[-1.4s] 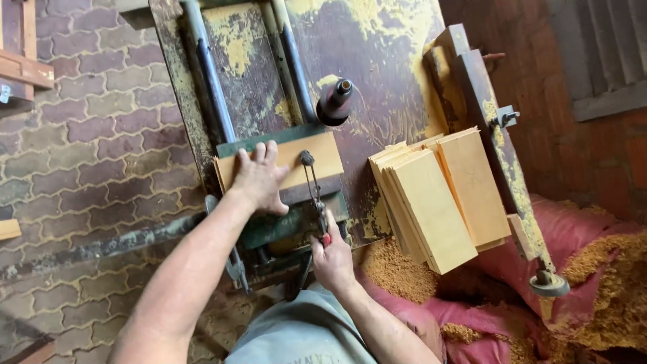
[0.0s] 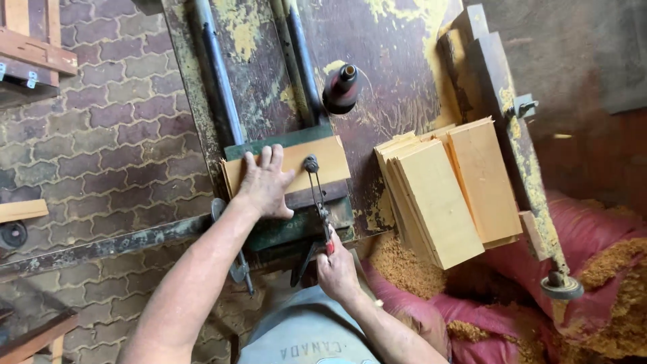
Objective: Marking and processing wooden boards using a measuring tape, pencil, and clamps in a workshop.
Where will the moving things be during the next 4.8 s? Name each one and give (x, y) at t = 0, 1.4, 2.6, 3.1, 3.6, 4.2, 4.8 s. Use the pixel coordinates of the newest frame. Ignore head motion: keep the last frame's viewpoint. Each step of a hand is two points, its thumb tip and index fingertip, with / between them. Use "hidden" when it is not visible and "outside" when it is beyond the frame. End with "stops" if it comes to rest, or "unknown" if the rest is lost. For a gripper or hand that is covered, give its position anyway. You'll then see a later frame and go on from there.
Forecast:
right hand: (324, 253)/(322, 222) (337, 178)/(345, 181) (340, 174)/(345, 180) (339, 173)/(345, 179) (340, 173)/(345, 178) (340, 173)/(339, 174) (339, 172)/(337, 173)

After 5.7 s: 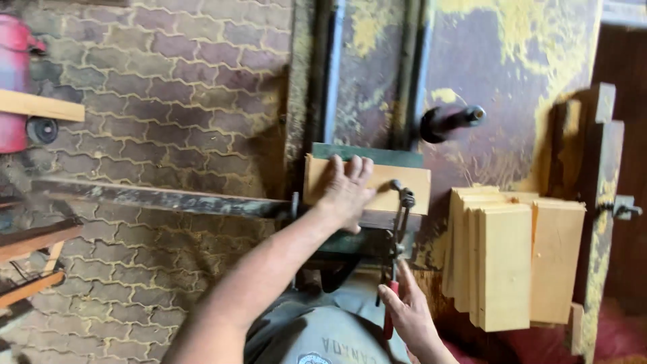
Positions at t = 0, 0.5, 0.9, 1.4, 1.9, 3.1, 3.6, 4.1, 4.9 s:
light wooden board: (368, 185) (361, 188) (361, 188) (361, 188) (361, 188) (361, 188) (361, 188) (361, 188) (344, 191)
red-handled toggle clamp: (395, 251) (380, 248) (385, 250) (385, 250) (385, 250) (385, 250) (385, 250) (385, 250) (370, 262)
green sliding carriage with long fence: (364, 218) (364, 218) (364, 218) (364, 218) (364, 218) (364, 218) (364, 218) (364, 218) (336, 221)
metal C-clamp: (294, 224) (294, 224) (282, 241) (289, 239) (285, 239) (272, 235) (267, 233) (270, 231) (255, 218)
left hand: (354, 232)/(360, 189) (287, 153)/(260, 154) (291, 263)/(288, 261) (308, 251)/(298, 261) (303, 247)/(296, 258) (290, 253)/(283, 255) (288, 253)/(282, 249) (286, 251)/(283, 250) (330, 248)/(334, 202)
right hand: (377, 286)/(389, 258) (359, 279)/(360, 283) (357, 320)/(368, 315) (272, 296)/(283, 276) (298, 298)/(291, 292) (278, 288)/(297, 274) (274, 288)/(274, 282) (283, 282)/(269, 279) (340, 299)/(362, 273)

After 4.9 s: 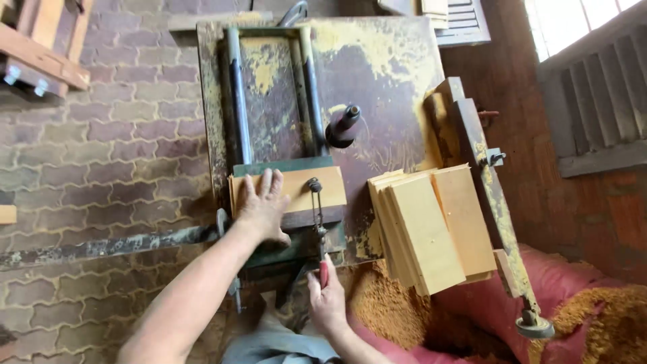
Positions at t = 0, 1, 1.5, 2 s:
light wooden board: (289, 192) (294, 156) (294, 150) (294, 143)
red-handled toggle clamp: (320, 233) (330, 186) (328, 182) (330, 175)
green sliding carriage with long fence: (290, 219) (300, 181) (301, 176) (301, 169)
left hand: (288, 237)/(282, 200) (294, 195)/(283, 168) (294, 189)/(285, 162) (293, 183)/(284, 155)
right hand: (308, 277)/(321, 250) (321, 224)/(327, 201) (320, 221)/(328, 198) (321, 213)/(329, 190)

